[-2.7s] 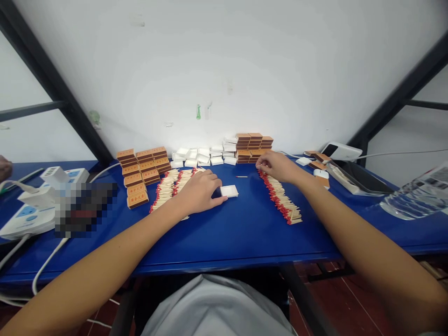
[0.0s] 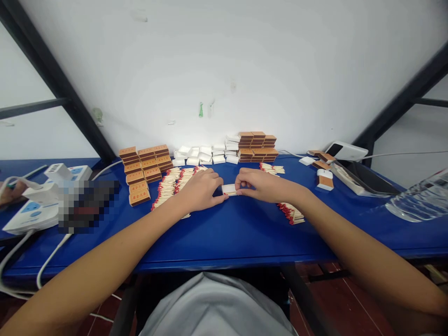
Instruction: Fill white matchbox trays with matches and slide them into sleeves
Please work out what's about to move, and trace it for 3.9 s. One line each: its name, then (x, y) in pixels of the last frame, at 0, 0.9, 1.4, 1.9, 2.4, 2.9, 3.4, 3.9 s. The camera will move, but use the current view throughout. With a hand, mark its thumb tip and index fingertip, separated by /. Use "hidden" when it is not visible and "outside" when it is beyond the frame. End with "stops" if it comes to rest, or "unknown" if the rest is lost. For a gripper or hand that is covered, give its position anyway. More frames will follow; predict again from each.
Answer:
red-tipped wooden match: hidden hidden (280, 173) (281, 172) (237, 183) (233, 194) hidden hidden
right hand: (238, 191)/(238, 192) (284, 162)/(285, 164) (283, 174)/(283, 175) (284, 174)/(284, 175) (239, 187)/(245, 186) (239, 190)/(241, 191) (286, 172)/(287, 173) unknown

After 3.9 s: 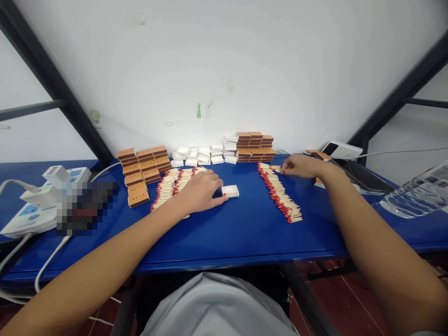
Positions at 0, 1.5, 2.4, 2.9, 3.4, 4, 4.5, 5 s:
red-tipped wooden match: (279, 172) (279, 172) (259, 167) (232, 192) hidden hidden hidden hidden

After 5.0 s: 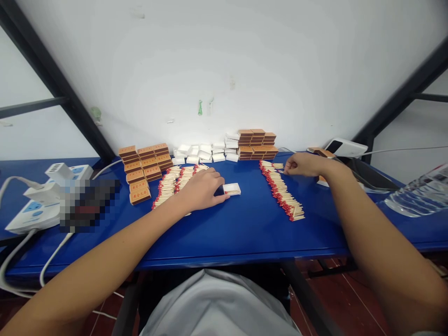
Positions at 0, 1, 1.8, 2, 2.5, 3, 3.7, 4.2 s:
red-tipped wooden match: (283, 172) (258, 166) hidden hidden hidden hidden hidden hidden
red-tipped wooden match: hidden hidden hidden hidden hidden hidden (282, 166) (237, 185)
right hand: (287, 174)/(288, 175) (261, 166)/(265, 171) (247, 175)/(252, 178) (278, 162)/(282, 165) (279, 170)/(281, 170) (281, 168)/(281, 169) (285, 167)/(286, 169) (240, 185)/(243, 187)

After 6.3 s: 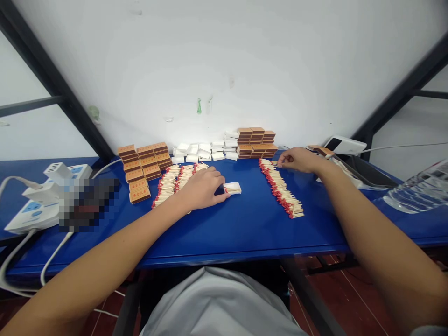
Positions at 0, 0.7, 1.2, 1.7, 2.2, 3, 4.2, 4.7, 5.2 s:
red-tipped wooden match: (277, 165) (239, 180) (233, 186) hidden hidden hidden hidden hidden hidden
red-tipped wooden match: hidden hidden hidden hidden hidden hidden hidden (276, 163) (256, 166)
right hand: (280, 166)/(279, 167) (241, 179)/(244, 181) (237, 182)/(240, 184) (283, 162)/(279, 166) (283, 165)/(281, 168) (270, 165)/(275, 167) (283, 163)/(280, 165) (280, 165)/(279, 166) (257, 165)/(260, 168)

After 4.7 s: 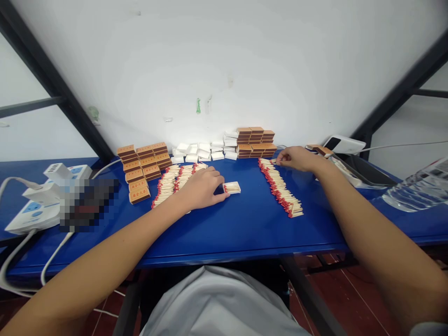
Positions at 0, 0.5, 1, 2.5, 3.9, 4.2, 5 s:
red-tipped wooden match: (276, 162) (256, 165) (231, 186) hidden hidden hidden hidden
red-tipped wooden match: hidden hidden hidden (275, 162) (276, 161) (256, 160) hidden
right hand: (280, 164)/(278, 165) (256, 165)/(259, 168) (233, 184)/(237, 186) (276, 163)/(278, 164) (278, 163)/(280, 163) (262, 158)/(263, 162) (252, 162)/(250, 166)

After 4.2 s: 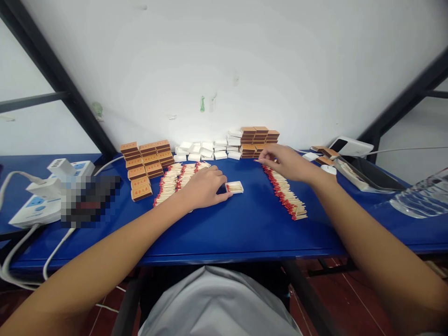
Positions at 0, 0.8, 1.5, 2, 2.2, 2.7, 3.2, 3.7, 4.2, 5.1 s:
red-tipped wooden match: hidden hidden hidden (279, 163) (279, 163) (256, 163) (233, 184) hidden hidden hidden
right hand: (265, 159)/(266, 162) (255, 162)/(253, 166) (281, 160)/(280, 164) (283, 162)/(282, 165) (282, 163)/(282, 166) (258, 162)/(259, 165) (235, 180)/(236, 183) (280, 162)/(279, 161) (276, 158)/(280, 163) (288, 198)/(290, 203)

